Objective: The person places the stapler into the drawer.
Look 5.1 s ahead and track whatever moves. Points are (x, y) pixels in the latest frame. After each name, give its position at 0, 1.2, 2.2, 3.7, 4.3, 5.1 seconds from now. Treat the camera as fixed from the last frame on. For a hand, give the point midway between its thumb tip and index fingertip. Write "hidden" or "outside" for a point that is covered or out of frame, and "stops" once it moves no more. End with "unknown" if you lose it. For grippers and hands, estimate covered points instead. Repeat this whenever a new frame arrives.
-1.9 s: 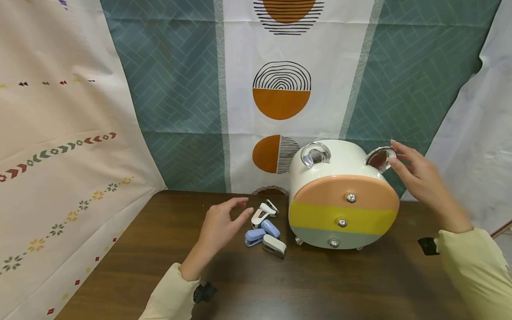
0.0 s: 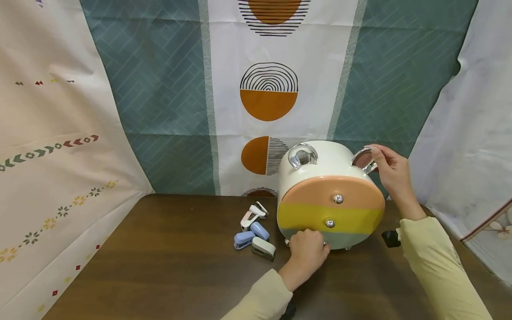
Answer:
green drawer: (330, 240) (333, 251) (338, 266) stops
left hand: (321, 248) (327, 269) (337, 300) (285, 272) (256, 243) (255, 244)

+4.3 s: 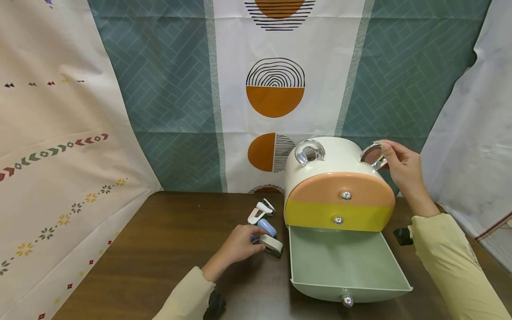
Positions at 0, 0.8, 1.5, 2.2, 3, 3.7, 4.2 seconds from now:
gray and cream stapler: (271, 245) (271, 245) (272, 236) (319, 259) (334, 271) stops
left hand: (263, 241) (262, 241) (263, 233) (313, 255) (329, 270) (320, 274) (315, 255)

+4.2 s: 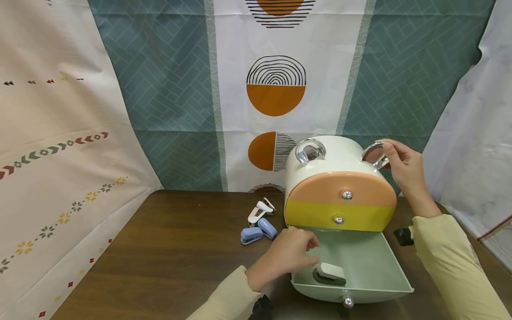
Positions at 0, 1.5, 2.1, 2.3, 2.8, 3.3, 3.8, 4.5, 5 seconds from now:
blue stapler: (251, 235) (252, 235) (253, 231) (258, 231) (281, 241) (306, 255) (316, 264) (318, 266) (327, 277)
left hand: (315, 255) (244, 237) (246, 230) (251, 229) (276, 240) (303, 254) (308, 265) (309, 266) (320, 278)

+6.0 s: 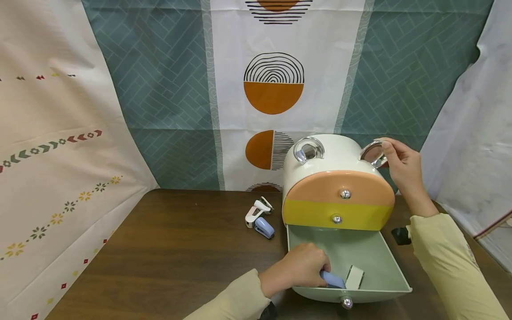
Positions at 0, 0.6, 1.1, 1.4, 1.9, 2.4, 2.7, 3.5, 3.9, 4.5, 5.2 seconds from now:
blue stapler: (265, 228) (265, 228) (265, 228) (266, 228) (268, 231) (265, 233) (262, 232) (289, 238) (318, 249) (332, 261) (337, 271)
left hand: (322, 283) (298, 249) (265, 226) (262, 224) (259, 227) (259, 232) (255, 230) (282, 236) (313, 247) (327, 258) (329, 268)

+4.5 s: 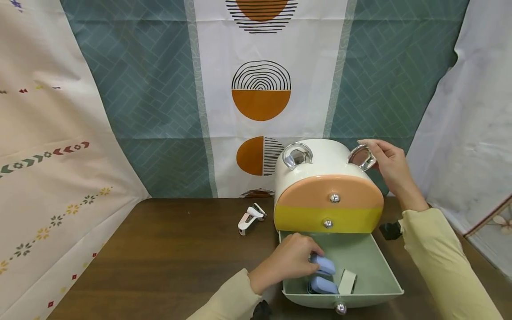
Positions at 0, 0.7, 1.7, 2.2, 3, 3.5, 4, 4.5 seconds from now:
blue stapler: (323, 265) (330, 275) stops
left hand: (319, 262) (322, 272) (304, 252) (259, 226) (244, 229) (241, 226) (240, 218) (249, 227)

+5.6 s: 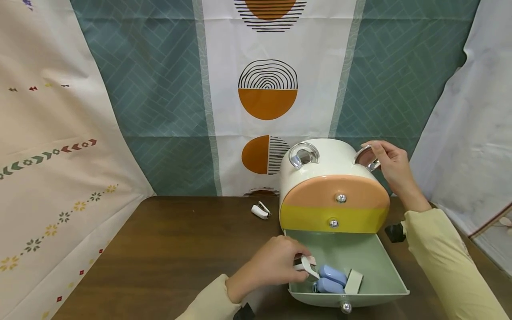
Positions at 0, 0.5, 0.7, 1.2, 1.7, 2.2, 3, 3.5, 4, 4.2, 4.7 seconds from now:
pink and white stapler: (307, 266) (312, 274) (315, 276) stops
white stapler: (261, 211) (261, 211) (261, 211) (261, 211) (261, 211) (261, 211) (262, 213) (262, 219) (257, 225) (258, 226) (276, 234)
left hand: (305, 270) (304, 278) (307, 281) (305, 283) (308, 266) (270, 229) (257, 210) (255, 220) (252, 225) (253, 226) (270, 234)

